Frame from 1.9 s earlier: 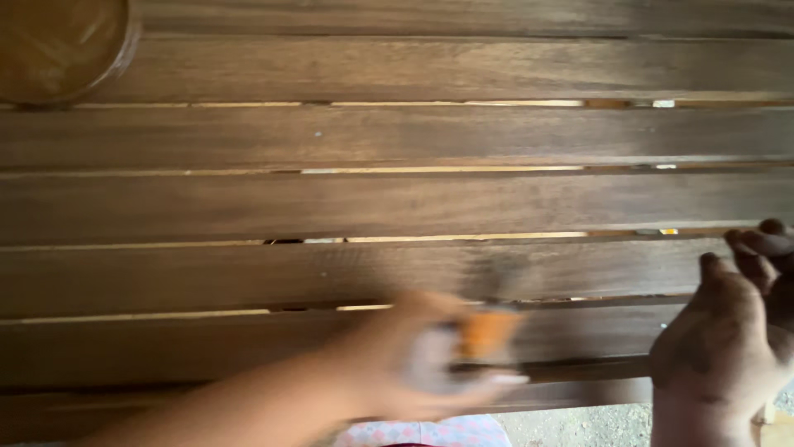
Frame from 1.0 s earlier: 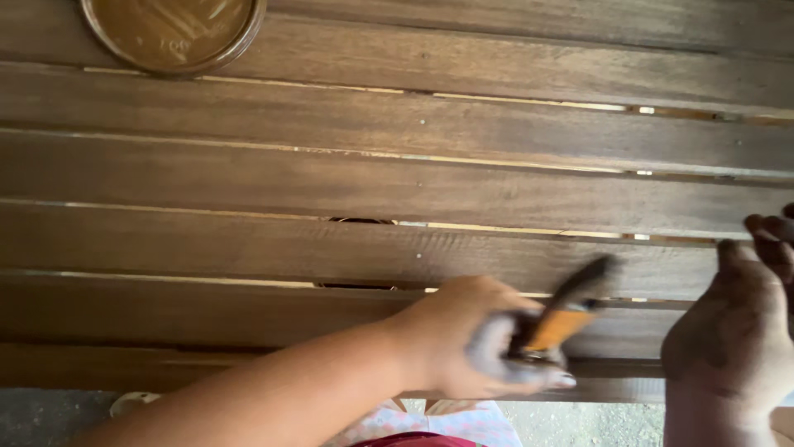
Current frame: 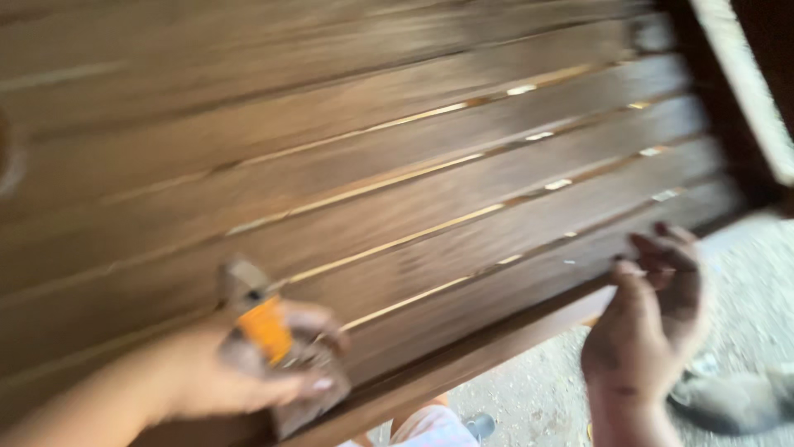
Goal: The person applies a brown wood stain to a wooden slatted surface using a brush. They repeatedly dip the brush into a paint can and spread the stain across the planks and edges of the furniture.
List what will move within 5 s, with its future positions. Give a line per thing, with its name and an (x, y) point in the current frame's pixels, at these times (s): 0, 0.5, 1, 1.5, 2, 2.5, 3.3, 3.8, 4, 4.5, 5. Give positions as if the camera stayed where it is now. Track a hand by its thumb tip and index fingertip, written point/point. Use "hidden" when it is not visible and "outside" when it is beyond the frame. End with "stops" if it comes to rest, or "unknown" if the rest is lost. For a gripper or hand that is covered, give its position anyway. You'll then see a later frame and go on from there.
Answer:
orange-handled paintbrush with cloth-wrapped head: (280, 349) (497, 285) (651, 205) (524, 271) (713, 194) (442, 303) outside (224, 368) (426, 295) (748, 184) (639, 263)
left hand: (318, 395)/(330, 352) (516, 308)/(517, 293) (686, 228)/(663, 207) (553, 286)/(560, 262) (726, 215)/(711, 198) (471, 316)/(458, 301) outside (245, 380)/(236, 346) (445, 302)/(431, 292) (786, 193)/(777, 189) (661, 271)/(653, 262)
right hand: (616, 273)/(649, 246) (657, 305)/(683, 285) (744, 280)/(773, 262) (726, 268)/(753, 251) (767, 291)/outside (674, 316)/(708, 295) (462, 311)/(486, 288) (559, 307)/(590, 283) (651, 318)/(691, 291) outside (774, 365)/outside

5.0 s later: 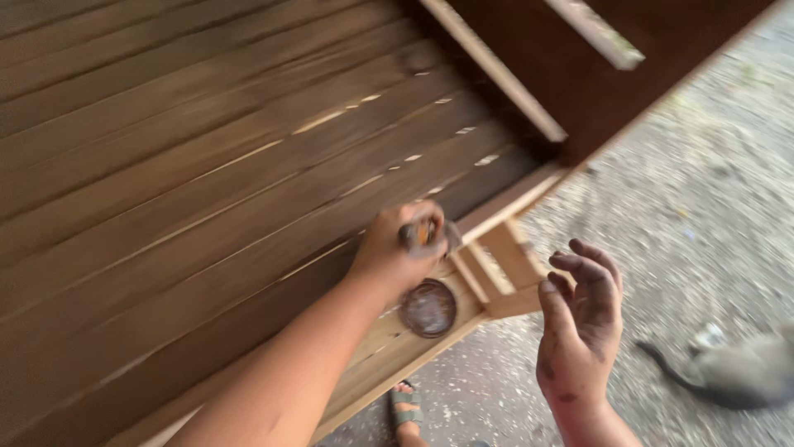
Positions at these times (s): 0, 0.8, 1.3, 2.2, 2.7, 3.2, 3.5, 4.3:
orange-handled paintbrush with cloth-wrapped head: (426, 233) outside (277, 367) outside outside (338, 304) (505, 195) (354, 294)
left hand: (444, 235)/(439, 229) outside (274, 362)/(270, 336) outside/(78, 440) outside (380, 288)/(376, 291) (524, 193)/(520, 183) (382, 283)/(381, 278)
right hand: (545, 290)/(560, 265) (246, 383)/(233, 357) (330, 329)/(327, 305) (321, 331)/(310, 303) (367, 338)/(363, 312) (476, 322)/(482, 296) (561, 312)/(567, 292) (455, 296)/(458, 271)

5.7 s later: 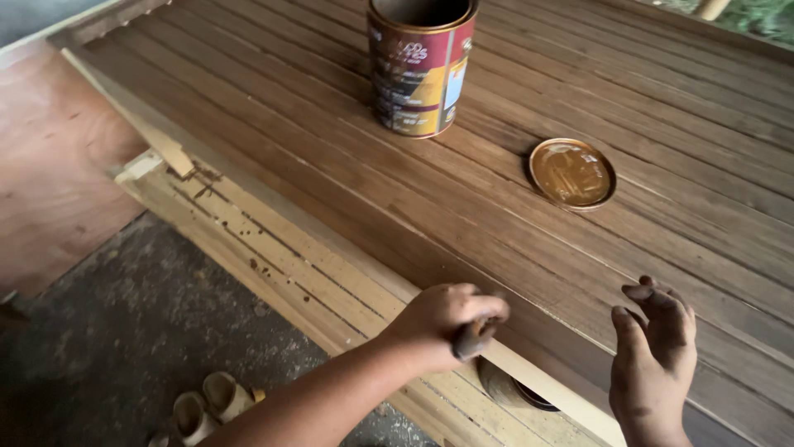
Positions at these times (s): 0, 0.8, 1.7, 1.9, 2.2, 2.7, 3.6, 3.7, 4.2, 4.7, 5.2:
orange-handled paintbrush with cloth-wrapped head: (479, 333) (179, 144) (441, 17) (445, 44) (442, 51) outside (374, 12) (374, 8) (447, 100) (465, 170) (465, 154)
round paint can lid coated with brown stain: (572, 173) (572, 173) (572, 173) (572, 173) (572, 173) (572, 173) (487, 181) (484, 174) stops
left hand: (476, 326)/(486, 316) (204, 144)/(204, 131) (454, 32)/(447, 23) (442, 67)/(433, 53) (432, 73)/(425, 65) outside outside/(364, 15) outside/(370, 9) (433, 85)/(446, 88) (467, 179)/(473, 169) (461, 165)/(470, 148)
right hand: (619, 318)/(640, 295) (435, 202)/(445, 179) (526, 243)/(546, 231) (547, 254)/(568, 242) (547, 254)/(565, 244) (599, 200)/(639, 196) (536, 198)/(564, 193) (541, 205)/(575, 195) (560, 263)/(593, 255) (549, 276)/(579, 265) (552, 272)/(580, 261)

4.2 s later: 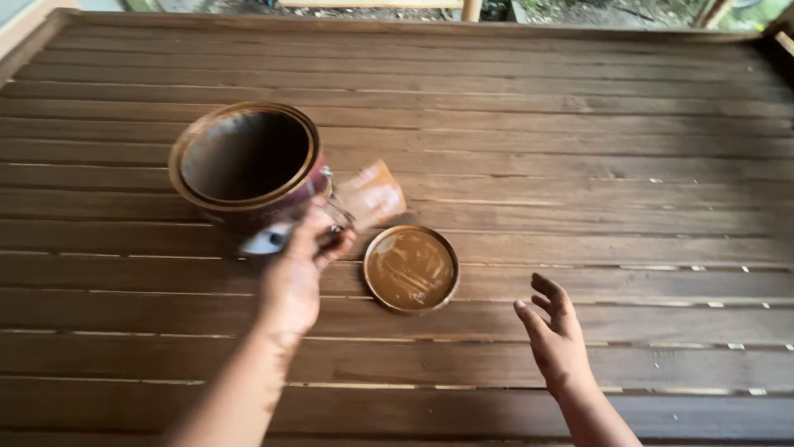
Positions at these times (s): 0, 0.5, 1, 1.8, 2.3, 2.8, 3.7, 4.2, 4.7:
orange-handled paintbrush with cloth-wrapped head: (333, 216) (387, 270) (380, 257) (392, 272) (330, 211) (246, 148) (179, 155) (164, 141) (343, 232)
left hand: (310, 212)/(322, 201) (394, 278)/(395, 265) (382, 271)/(381, 249) (391, 280)/(386, 269) (312, 209)/(318, 207) (263, 156)/(244, 144) (149, 143)/(163, 142) (122, 152)/(145, 147) (311, 241)/(322, 228)
right hand: (517, 305)/(535, 277) (518, 325)/(532, 296) (519, 322)/(532, 293) (526, 325)/(540, 298) (510, 313)/(519, 287) (514, 313)/(523, 287) (522, 314)/(531, 288) (512, 317)/(521, 289) (515, 334)/(522, 309)

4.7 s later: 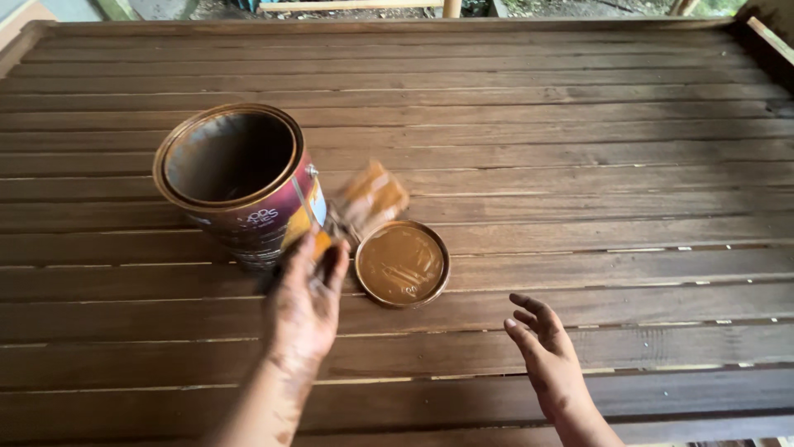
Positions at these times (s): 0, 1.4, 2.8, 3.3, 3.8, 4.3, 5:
orange-handled paintbrush with cloth-wrapped head: (335, 231) (399, 299) (351, 279) (344, 279) (430, 297) (653, 375) outside
round paint can lid coated with brown stain: (402, 263) (402, 263) (392, 267) (393, 272) (497, 319) (696, 429) outside
left hand: (304, 242)/(313, 228) (392, 318)/(405, 298) (366, 269)/(362, 262) (361, 271)/(360, 260) (427, 286)/(438, 275) (665, 365)/(668, 365) outside
right hand: (510, 322)/(515, 298) (458, 284)/(463, 261) (431, 253)/(442, 266) (443, 257)/(419, 259) (559, 331)/(515, 301) (728, 446)/(654, 383) outside

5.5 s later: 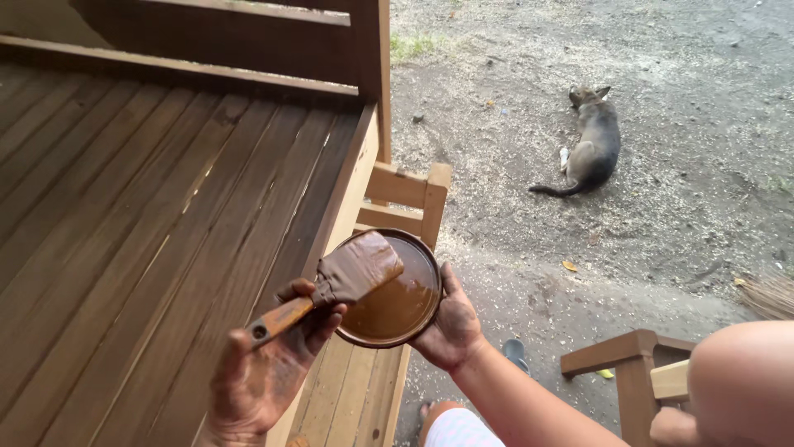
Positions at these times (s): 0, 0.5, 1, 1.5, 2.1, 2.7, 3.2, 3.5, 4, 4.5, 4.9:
orange-handled paintbrush with cloth-wrapped head: (316, 298) (351, 214) (357, 241) (362, 189) (369, 165) (369, 189) (358, 261) (362, 222) (376, 179) (346, 289) (371, 186)
round paint can lid coated with brown stain: (383, 287) (396, 210) (399, 195) (392, 175) (385, 146) (389, 159) (417, 169) (437, 158) (445, 147) (438, 161) (446, 151)
left hand: (232, 322)/(312, 289) (247, 223)/(342, 213) (354, 245)/(350, 226) (369, 194)/(349, 175) (376, 165)/(351, 158) (376, 197)/(350, 185) (373, 265)/(345, 258) (375, 225)/(352, 218) (382, 181)/(362, 178) (364, 290)/(332, 283) (381, 191)/(358, 189)
right hand: (447, 262)/(390, 265) (448, 182)/(403, 191) (445, 167)/(402, 176) (436, 141)/(396, 159) (408, 104)/(382, 127) (411, 117)/(386, 142) (435, 127)/(413, 153) (458, 118)/(437, 139) (466, 108)/(444, 128) (461, 124)/(440, 144) (464, 110)/(445, 133)

